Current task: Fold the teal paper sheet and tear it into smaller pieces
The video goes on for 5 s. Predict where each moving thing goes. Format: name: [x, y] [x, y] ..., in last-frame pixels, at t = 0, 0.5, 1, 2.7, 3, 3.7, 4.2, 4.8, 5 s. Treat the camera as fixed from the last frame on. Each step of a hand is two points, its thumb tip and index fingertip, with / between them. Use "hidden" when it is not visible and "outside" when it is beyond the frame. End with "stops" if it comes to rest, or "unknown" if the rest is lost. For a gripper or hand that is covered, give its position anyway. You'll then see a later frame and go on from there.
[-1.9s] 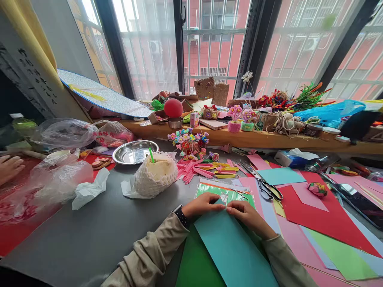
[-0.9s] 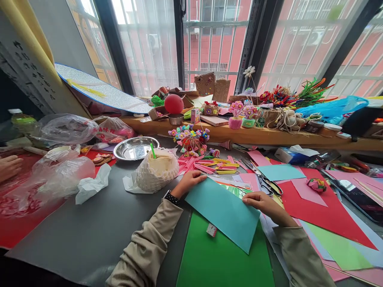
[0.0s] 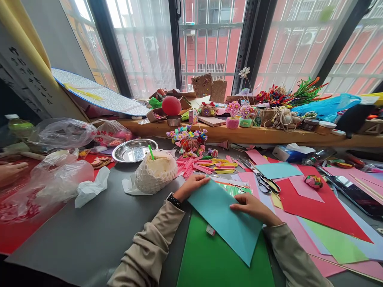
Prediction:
folded teal paper sheet: [227, 217] [230, 189] [233, 185] [234, 174] [234, 175] [238, 178] [238, 180] [237, 185] [233, 193]
left hand: [211, 179]/[207, 186] [224, 194]/[221, 198] [224, 199]/[219, 200] [226, 190]/[225, 192] [225, 191]/[224, 196] [226, 199]/[225, 189] [227, 200]/[226, 186] [216, 180]/[219, 180] [218, 184]/[218, 186]
right hand: [230, 208]/[240, 213] [236, 188]/[233, 189] [240, 185]/[236, 184] [236, 187]/[238, 190] [255, 179]/[258, 180] [232, 193]/[233, 202] [265, 178]/[266, 182] [241, 188]/[244, 195] [240, 193]/[244, 200]

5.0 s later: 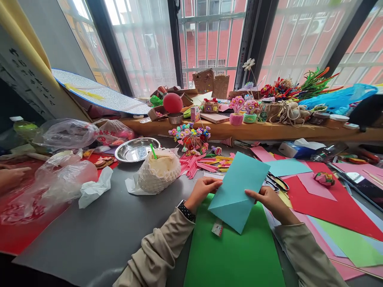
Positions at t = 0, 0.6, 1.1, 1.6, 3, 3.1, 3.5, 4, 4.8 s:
folded teal paper sheet: [239, 191] [241, 193] [239, 190] [236, 218] [226, 211] [226, 207] [225, 204] [227, 206] [224, 237]
left hand: [223, 183]/[223, 184] [228, 192]/[224, 194] [228, 192]/[222, 194] [227, 187]/[229, 187] [220, 187]/[217, 188] [218, 186]/[216, 187] [217, 184]/[214, 185] [218, 187]/[216, 189] [231, 203]/[227, 208]
right hand: [246, 192]/[250, 199] [251, 183]/[253, 191] [250, 183]/[247, 185] [238, 193]/[239, 200] [243, 194]/[246, 201] [244, 192]/[247, 199] [247, 188]/[248, 195] [249, 186]/[247, 192] [238, 192]/[236, 198]

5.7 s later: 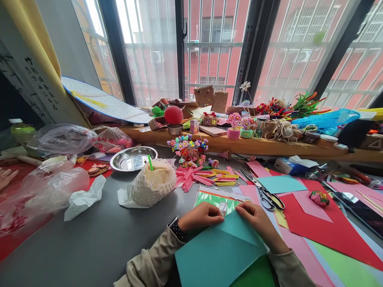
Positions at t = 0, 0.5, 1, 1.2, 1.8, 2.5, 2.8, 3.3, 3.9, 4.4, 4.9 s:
folded teal paper sheet: [220, 253] [234, 226] [244, 208] [239, 209] [218, 237] [228, 221] [233, 215] [233, 214] [232, 213] stops
left hand: [225, 219]/[220, 224] [214, 207]/[207, 212] [209, 199]/[204, 205] [208, 192]/[205, 200] [219, 212]/[217, 213] [210, 200]/[208, 204] [207, 196]/[203, 200] [204, 193]/[198, 198] [201, 189]/[194, 195] [208, 191]/[207, 194] [207, 191]/[205, 194]
right hand: [236, 207]/[235, 212] [254, 197]/[252, 198] [269, 193]/[266, 194] [264, 193]/[261, 194] [239, 199]/[238, 203] [247, 198]/[250, 205] [253, 197]/[254, 203] [253, 196]/[255, 202] [251, 196]/[252, 201] stops

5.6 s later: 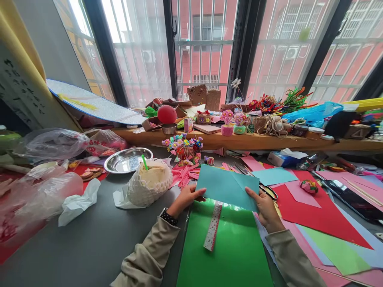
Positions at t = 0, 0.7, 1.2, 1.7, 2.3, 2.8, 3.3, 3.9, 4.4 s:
folded teal paper sheet: [229, 187] [219, 178] [216, 181] [218, 183] [226, 185] [226, 184] [225, 191] [221, 200] [227, 183]
right hand: [246, 188]/[245, 184] [238, 195]/[240, 195] [235, 194]/[234, 200] [231, 198]/[230, 201] [231, 198]/[229, 199] [231, 198]/[229, 199] [234, 196]/[231, 196] [233, 198]/[236, 204] [231, 198]/[231, 199]

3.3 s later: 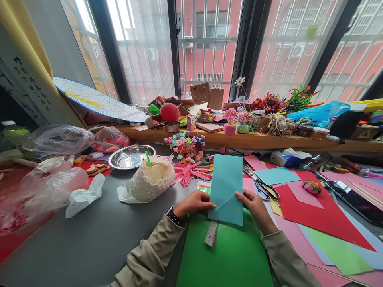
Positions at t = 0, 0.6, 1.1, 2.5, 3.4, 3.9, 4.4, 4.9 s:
folded teal paper sheet: [227, 190] [222, 198] [229, 182] [232, 183] [236, 186] [226, 180] [236, 186] [229, 181]
left hand: [218, 207]/[210, 210] [216, 198]/[209, 204] [219, 195]/[220, 198] [219, 200]/[217, 198] [220, 202]/[219, 197] [215, 196]/[214, 194] [221, 207]/[220, 203] [214, 203]/[213, 202]
right hand: [236, 195]/[233, 195] [234, 197]/[237, 203] [233, 196]/[232, 198] [237, 194]/[241, 201] [231, 197]/[238, 213] [254, 186]/[254, 188] [225, 205]/[223, 212] [235, 198]/[234, 205]

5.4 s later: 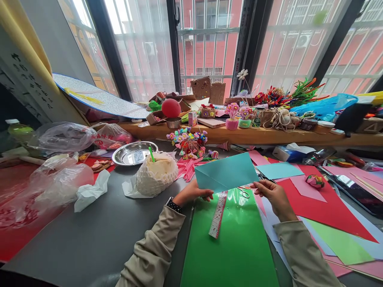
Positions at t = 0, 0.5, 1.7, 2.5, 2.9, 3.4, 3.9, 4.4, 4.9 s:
folded teal paper sheet: [227, 173] [227, 173] [246, 173] [235, 174] [229, 171] [229, 170] [234, 172] [228, 194] [224, 207]
left hand: [215, 193]/[212, 194] [214, 192]/[211, 192] [218, 188]/[216, 182] [218, 190]/[215, 191] [215, 186]/[211, 188] [215, 186]/[211, 187] [220, 191]/[218, 192] [210, 176]/[215, 180] [219, 194]/[221, 194]
right hand: [254, 183]/[253, 185] [259, 181]/[259, 181] [237, 190]/[235, 196] [241, 188]/[240, 191] [251, 182]/[250, 184] [258, 180]/[258, 180] [239, 186]/[235, 190] [239, 194]/[242, 204] [233, 191]/[237, 203]

